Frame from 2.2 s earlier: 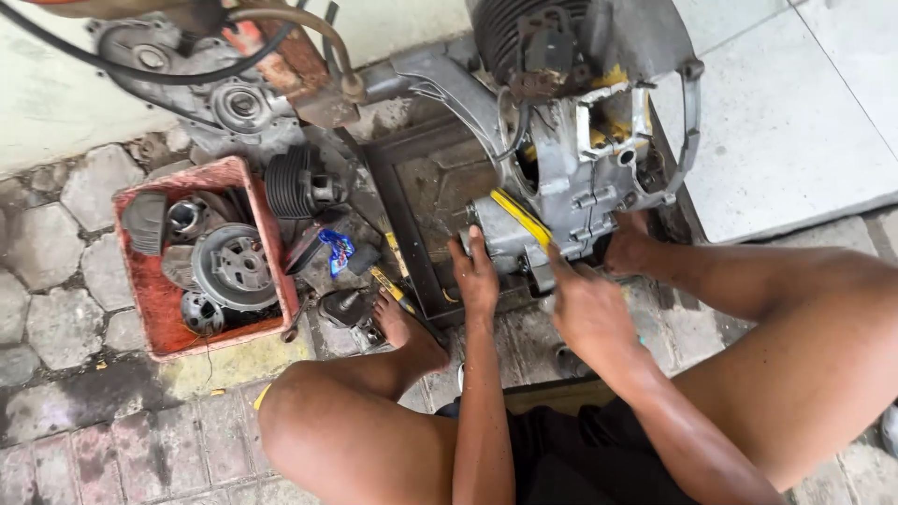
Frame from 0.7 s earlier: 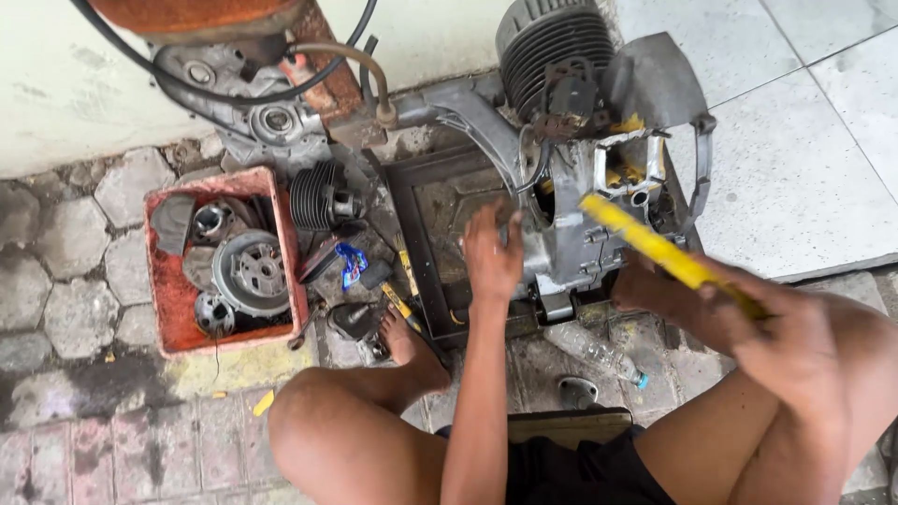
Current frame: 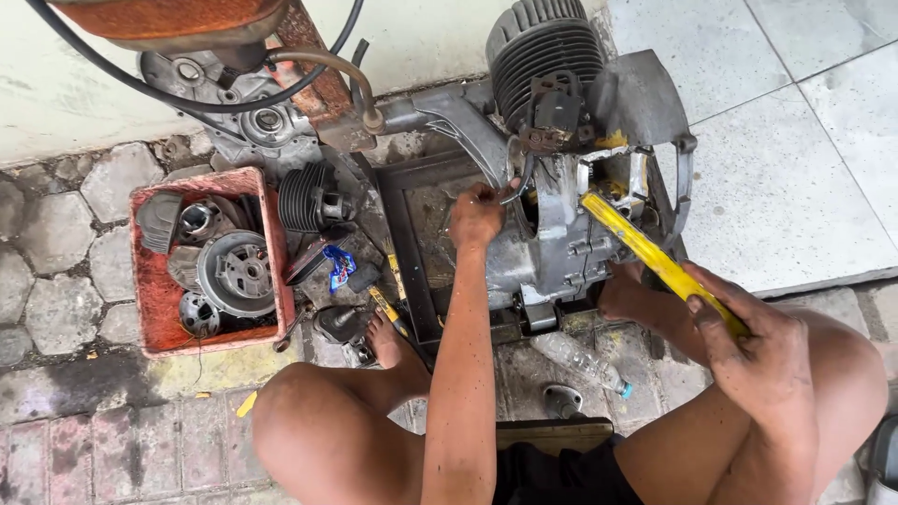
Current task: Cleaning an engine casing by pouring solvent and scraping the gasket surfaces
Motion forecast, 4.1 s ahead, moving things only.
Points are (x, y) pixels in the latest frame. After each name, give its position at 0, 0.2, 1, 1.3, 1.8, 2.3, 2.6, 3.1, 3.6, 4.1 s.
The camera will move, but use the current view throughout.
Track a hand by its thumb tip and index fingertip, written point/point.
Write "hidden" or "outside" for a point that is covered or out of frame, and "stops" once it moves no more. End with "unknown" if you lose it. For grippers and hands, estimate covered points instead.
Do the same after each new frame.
yellow utility knife: (662, 264) (665, 268) (662, 265) (660, 262) (659, 262) (655, 261) (610, 264) (575, 254) (585, 276) (582, 269)
left hand: (515, 177)/(501, 201) (508, 175)/(493, 199) (501, 156)/(481, 186) (524, 177)/(498, 184) (518, 162)/(475, 173) (522, 191)/(500, 190) (517, 185)/(494, 189) (521, 177)/(499, 191) (514, 185)/(498, 193) (511, 194)/(497, 192)
right hand: (696, 305)/(693, 268) (698, 308)/(695, 272) (693, 304)/(691, 270) (692, 302)/(689, 270) (690, 302)/(686, 272) (687, 306)/(676, 275) (636, 329)/(635, 276) (579, 302)/(578, 274) (586, 311)/(579, 300) (579, 308)/(577, 285)

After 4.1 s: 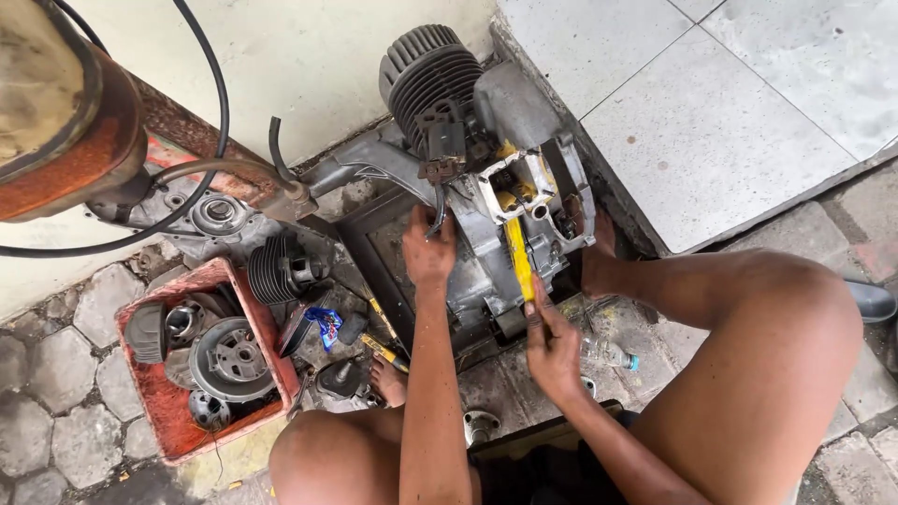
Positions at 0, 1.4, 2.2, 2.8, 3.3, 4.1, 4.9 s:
yellow utility knife: (523, 272) (543, 290) (544, 297) (590, 278) (626, 252) (611, 204) (606, 231)
right hand: (530, 311)/(524, 288) (567, 329)/(562, 317) (563, 341)/(563, 319) (596, 327)/(606, 285) (638, 303)/(647, 259) (629, 261)/(621, 239) (627, 294)/(629, 248)

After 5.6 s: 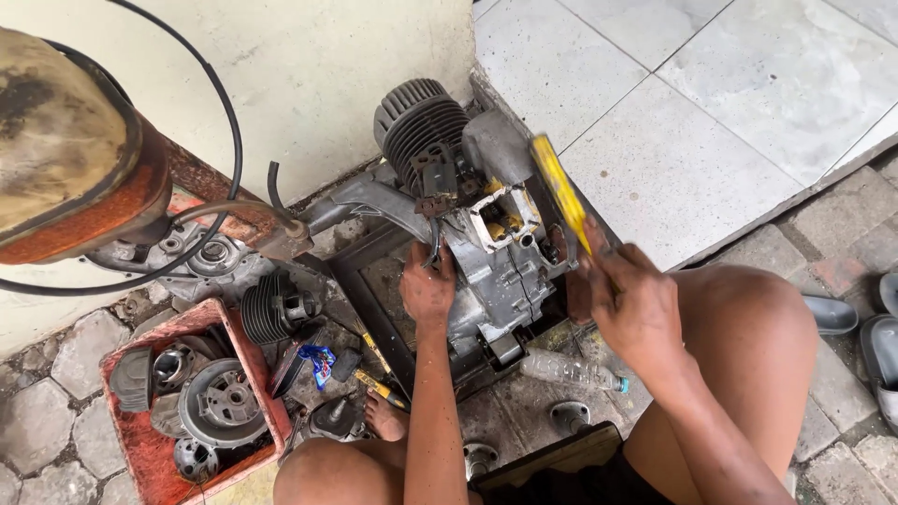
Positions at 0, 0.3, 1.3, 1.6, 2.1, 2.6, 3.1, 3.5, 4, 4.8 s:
yellow utility knife: (572, 208) (592, 279) (522, 253) (547, 290) (579, 254) (550, 227) (529, 224) (517, 221) (546, 250) (527, 210)
left hand: (440, 242)/(430, 256) (441, 243)/(426, 250) (443, 247)/(429, 251) (443, 249)/(418, 245) (443, 248)/(417, 241) (447, 253)/(419, 242) (452, 251)/(434, 253) (451, 255)/(435, 257) (446, 255)/(428, 253) (453, 256)/(438, 259)
right hand: (595, 270)/(587, 237) (612, 336)/(612, 291) (545, 319)/(537, 303) (575, 343)/(577, 350) (623, 291)/(615, 264) (555, 308)/(604, 256) (558, 253)/(536, 238) (548, 261)/(530, 239) (579, 323)/(538, 282) (511, 185)/(531, 232)

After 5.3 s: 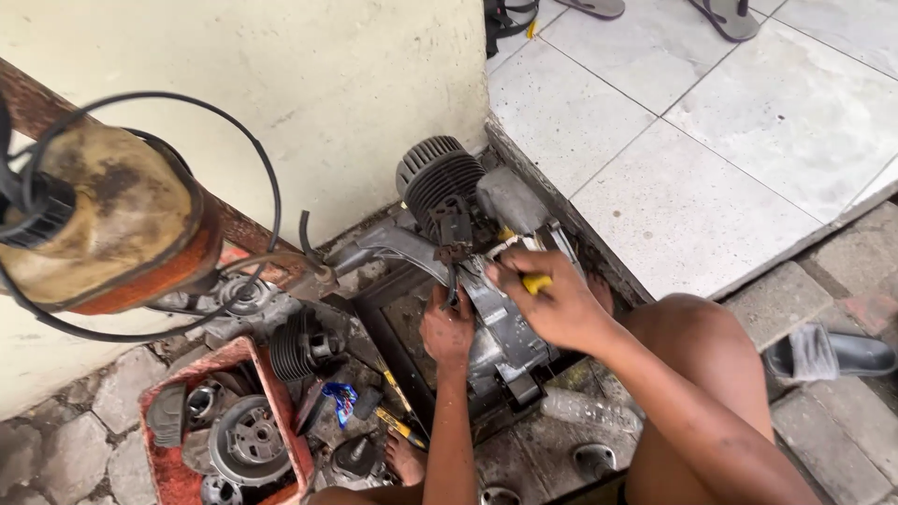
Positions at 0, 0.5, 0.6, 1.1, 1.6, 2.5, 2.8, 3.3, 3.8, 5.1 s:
yellow utility knife: (528, 279) (547, 293) (528, 275) (537, 291) (555, 365) (524, 369) (507, 335) (518, 345) (532, 377) (554, 357)
right hand: (496, 274)/(516, 302) (535, 286)/(556, 331) (506, 266)/(523, 300) (532, 289)/(532, 312) (580, 404)/(576, 421) (516, 378)/(518, 391) (517, 382)/(513, 385) (534, 397)/(522, 392) (537, 417)/(531, 414) (561, 364)/(559, 386)

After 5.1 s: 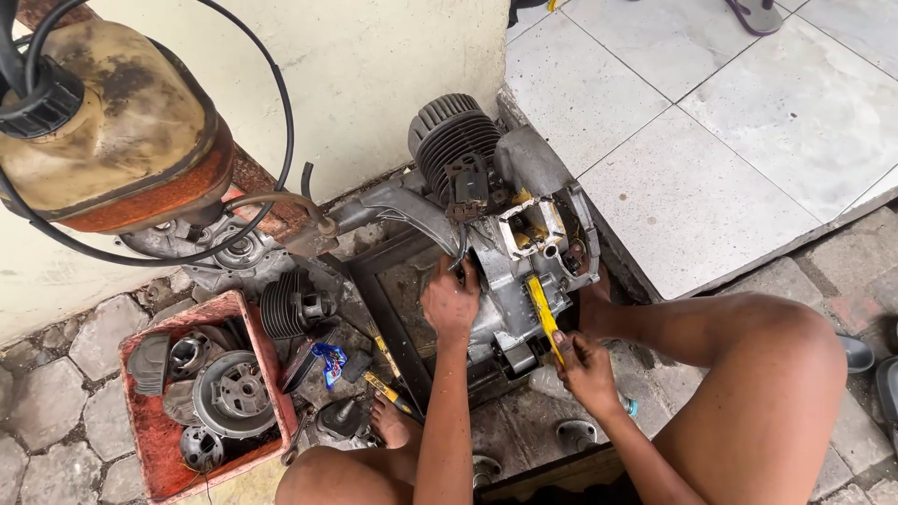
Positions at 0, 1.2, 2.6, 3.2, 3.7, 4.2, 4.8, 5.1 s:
yellow utility knife: (551, 330) (563, 357) (546, 347) (555, 362) (578, 363) (600, 349) (589, 352) (597, 353)
left hand: (468, 261)/(460, 271) (462, 258)/(448, 252) (466, 260)/(459, 275) (468, 262)/(460, 279) (456, 268)/(452, 279) (451, 281)/(447, 280) (458, 275)/(453, 280) (461, 267)/(455, 275)
right hand: (558, 336)/(554, 358) (567, 361)/(562, 366) (546, 348)/(540, 355) (559, 369)/(558, 381) (573, 345)/(563, 362) (587, 359)/(590, 357) (589, 369)/(600, 371) (596, 366)/(609, 377)

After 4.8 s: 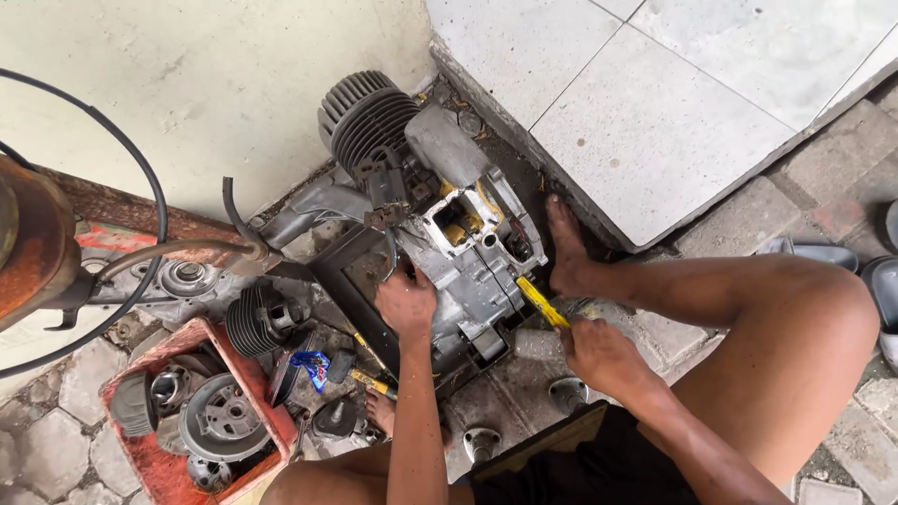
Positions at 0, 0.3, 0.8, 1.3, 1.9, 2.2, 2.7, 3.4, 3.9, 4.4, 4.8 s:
yellow utility knife: (558, 321) (567, 321) (559, 303) (562, 314) (565, 295) (567, 286) (575, 265) (597, 288) (619, 310) (570, 276) (563, 266)
left hand: (413, 265)/(410, 270) (410, 260)/(407, 269) (411, 255)/(410, 270) (410, 257)/(407, 269) (408, 254)/(407, 267) (407, 252)/(405, 264) (405, 251)/(406, 263) (410, 259)/(406, 272) (407, 265)/(408, 271) (385, 275)/(380, 256) (409, 266)/(367, 270)
right hand: (560, 340)/(573, 337) (566, 336)/(582, 342) (557, 332)/(569, 329) (570, 342)/(583, 350) (517, 278)/(530, 220) (537, 280)/(540, 260) (545, 264)/(548, 214) (525, 272)/(545, 264) (605, 300)/(605, 323) (566, 277)/(549, 272) (564, 263)/(545, 263)

